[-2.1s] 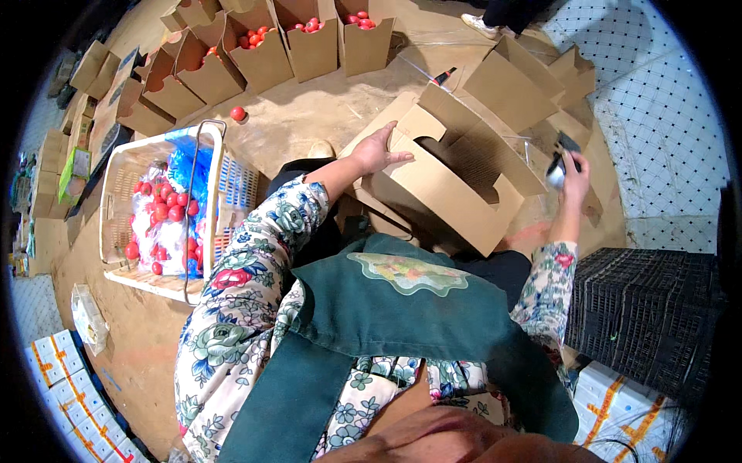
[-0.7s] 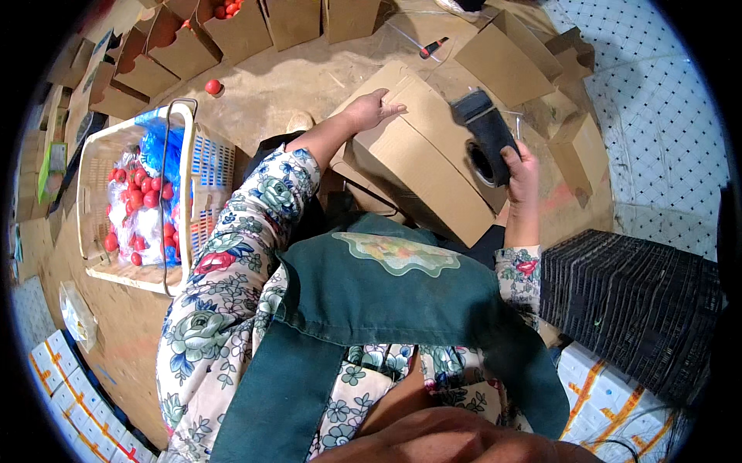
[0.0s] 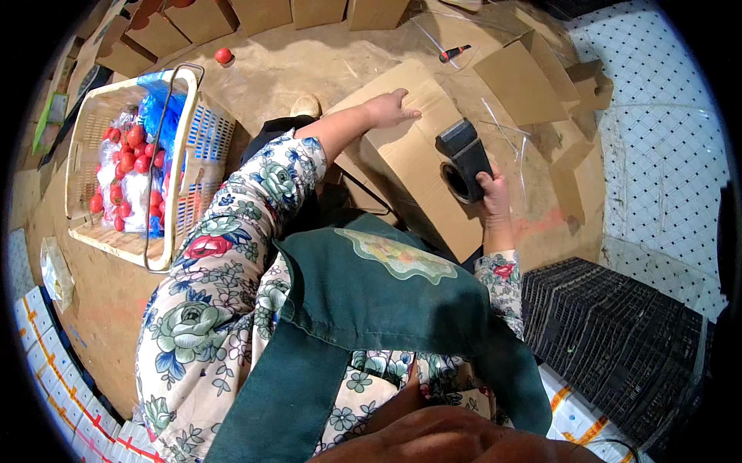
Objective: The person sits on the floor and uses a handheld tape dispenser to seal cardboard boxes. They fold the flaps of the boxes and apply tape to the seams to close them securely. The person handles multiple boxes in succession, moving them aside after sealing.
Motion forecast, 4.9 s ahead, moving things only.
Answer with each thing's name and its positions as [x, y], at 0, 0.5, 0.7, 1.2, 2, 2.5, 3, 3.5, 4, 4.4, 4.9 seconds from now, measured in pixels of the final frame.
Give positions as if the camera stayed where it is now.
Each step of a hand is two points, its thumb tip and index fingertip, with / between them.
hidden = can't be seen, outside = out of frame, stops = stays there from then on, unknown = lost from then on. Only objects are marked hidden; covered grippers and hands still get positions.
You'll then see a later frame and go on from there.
black handheld tape dispenser: [464, 160] [468, 165] [469, 163] [479, 181] [466, 181] [463, 178] [458, 172] [484, 239] [489, 281] [464, 249] [453, 248]
brown cardboard box: [423, 168] [422, 173] [422, 173] [422, 173] [421, 175] [419, 174] [426, 176] [426, 180] [417, 174] [417, 172] [407, 161]
left hand: [421, 115]/[405, 92] [445, 113]/[440, 128] [459, 128]/[455, 149] [370, 56]/[371, 56] [357, 134]/[356, 131] [378, 100]/[369, 115] [421, 87]/[396, 86] [402, 84]/[377, 81] [392, 76]/[363, 66] [395, 77]/[368, 54] [461, 208]/[475, 180]
right hand: [481, 173]/[474, 162] [484, 180]/[473, 166] [483, 180]/[472, 164] [492, 186]/[486, 179] [480, 186]/[477, 184] [475, 184]/[472, 183] [469, 180]/[467, 182] [494, 247]/[498, 248] [497, 287]/[498, 289] [467, 252]/[472, 250] [439, 232]/[445, 236]

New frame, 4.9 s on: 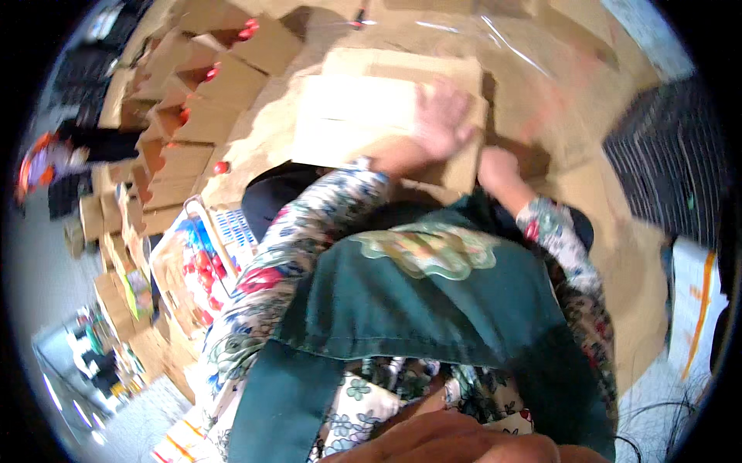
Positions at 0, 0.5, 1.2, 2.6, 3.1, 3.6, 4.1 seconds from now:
black handheld tape dispenser: [505, 169] [501, 174] [495, 39] [488, 154] [466, 127] [454, 129] [488, 152]
brown cardboard box: [383, 127] [396, 116] [385, 113] [382, 106] stops
left hand: [469, 127]/[459, 92] [358, 86]/[328, 68] [342, 183]/[356, 181] [343, 82]/[344, 92] [313, 63]/[314, 68] [347, 62]/[348, 72] [367, 69]/[348, 83]
right hand: [476, 163]/[487, 162] [511, 160]/[513, 154] [498, 43]/[517, 48] [512, 166]/[517, 159] [490, 137]/[492, 136] [469, 137]/[470, 136] [496, 154]/[503, 160]

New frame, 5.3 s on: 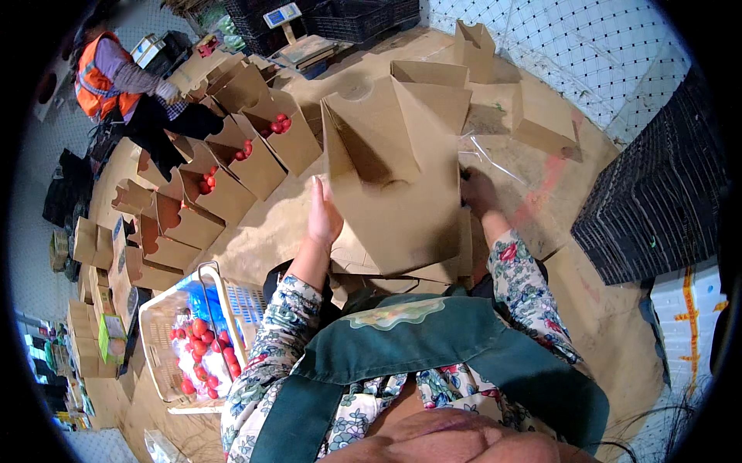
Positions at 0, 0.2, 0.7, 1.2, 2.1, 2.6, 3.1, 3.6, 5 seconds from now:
black handheld tape dispenser: [466, 185] [453, 214] [513, 197] [592, 194] [440, 222] [439, 232] stops
brown cardboard box: [392, 179] [397, 198] [394, 192] [470, 105] [480, 64] stops
brown cardboard box: [576, 299] [576, 299] [576, 299] [576, 299] [576, 299] [576, 299] [576, 299] [533, 310] [440, 187]
left hand: [314, 183]/[339, 173] [364, 218]/[367, 213] [375, 223]/[369, 212] [433, 119]/[434, 119] [373, 238]/[366, 226] [348, 254]/[341, 243] [321, 261]/[321, 254] [336, 248]/[331, 243] [359, 189]/[360, 183]
right hand: [449, 175]/[461, 181] [447, 213]/[461, 220] [515, 197]/[504, 195] [582, 215]/[578, 207] [442, 239]/[440, 235] [481, 209]/[483, 205] [498, 362]/[500, 358] [500, 373]/[502, 377] [486, 232]/[479, 219]

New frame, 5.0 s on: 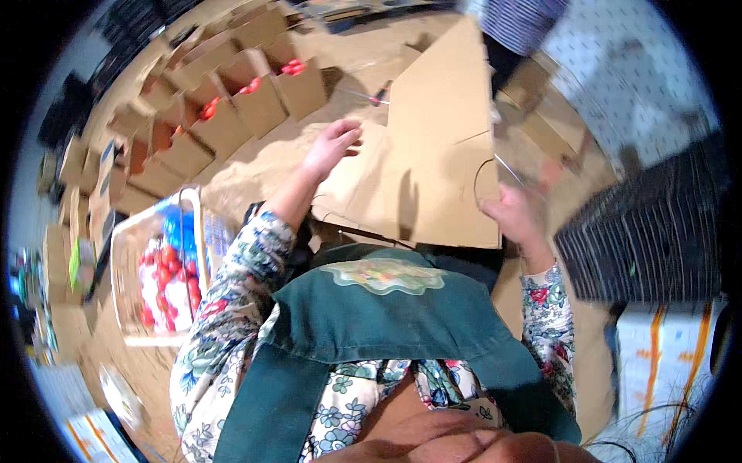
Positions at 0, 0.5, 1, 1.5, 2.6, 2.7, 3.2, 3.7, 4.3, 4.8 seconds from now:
brown cardboard box: [443, 150] [363, 172] [374, 184] [348, 161] [328, 155] [333, 152] [337, 146] [345, 165] [358, 151] [356, 159]
left hand: [359, 130]/[361, 126] [360, 119]/[334, 125] [343, 142]/[329, 129] [309, 189]/[302, 157] [364, 216]/[357, 208] [361, 216]/[351, 205] [278, 112]/[275, 108] [322, 174]/[306, 172] [303, 177]/[294, 154] [318, 164]/[292, 123]
right hand: [481, 202]/[477, 189] [400, 213]/[407, 195] [380, 172]/[378, 162] [375, 100]/[383, 100] [378, 122]/[381, 113] [383, 178]/[385, 171] [388, 223]/[368, 196] [426, 197]/[406, 187] [414, 193]/[401, 183] [423, 169]/[416, 168]

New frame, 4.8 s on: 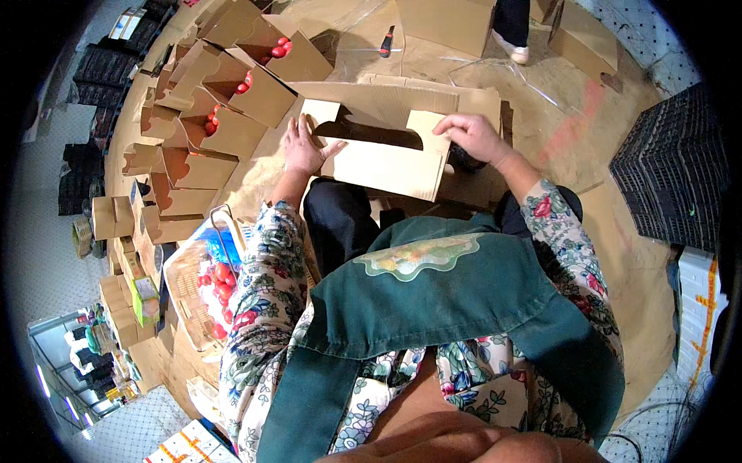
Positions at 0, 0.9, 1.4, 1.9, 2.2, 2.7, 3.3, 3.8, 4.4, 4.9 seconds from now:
black handheld tape dispenser: [466, 159] [466, 159] [464, 154] [473, 113] [493, 105] [461, 91] [420, 108] [423, 114] [421, 118] [429, 125]
brown cardboard box: [377, 141] [373, 149] [371, 163] [385, 145] [398, 140] [419, 140] [419, 143] [408, 154] stops
left hand: [344, 143]/[305, 112] [299, 123]/[303, 122] [300, 131]/[298, 140] [308, 126]/[308, 135] [319, 121]/[319, 129] [355, 110]/[346, 113] [370, 109]/[346, 99] [382, 92]/[400, 108] [398, 106]/[402, 108] [303, 121]/[310, 127]
right hand: [449, 130]/[441, 130] [450, 123]/[446, 110] [455, 169]/[465, 162] [472, 121]/[480, 127] [487, 115]/[499, 122] [478, 97]/[481, 87] [451, 122]/[441, 105] [455, 129]/[443, 115] [452, 127]/[442, 113] [458, 137]/[450, 118]

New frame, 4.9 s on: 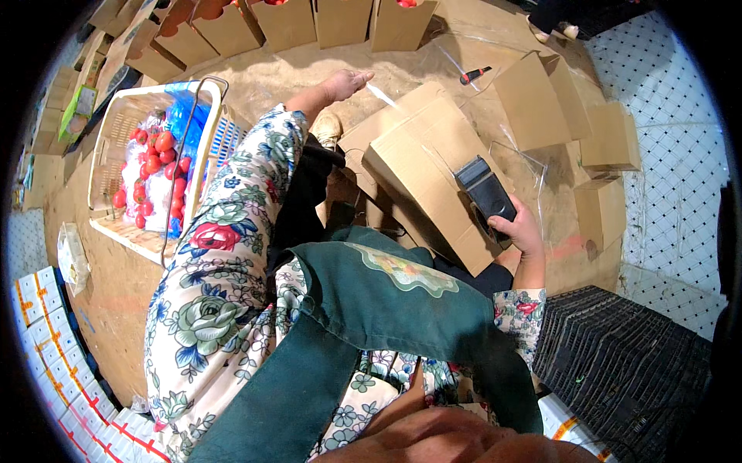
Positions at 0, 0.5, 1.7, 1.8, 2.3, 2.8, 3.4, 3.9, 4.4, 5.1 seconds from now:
black handheld tape dispenser: [486, 198] [487, 207] [487, 213] [488, 212] [509, 227] [495, 233] [492, 236] [499, 282] [486, 278] hidden
brown cardboard box: [435, 179] [440, 191] [463, 198] [462, 195] [465, 198] [478, 202] [468, 199] [474, 208] [474, 204] [461, 193]
left hand: [372, 76]/[367, 83] [383, 160]/[389, 152] [446, 113]/[420, 102] [443, 110]/[418, 107] [446, 109]/[426, 110] [443, 105]/[428, 92] [431, 97]/[415, 93] [429, 98]/[404, 94] [428, 97]/[405, 91] [489, 201]/[499, 181]
right hand: [491, 221]/[494, 200] [494, 232]/[495, 210] [491, 238]/[496, 220] [492, 238]/[497, 220] [515, 253]/[518, 234] [500, 258]/[507, 243] [496, 257]/[501, 248] [508, 304]/[512, 294] [490, 292]/[497, 283] [473, 253]/[475, 250]

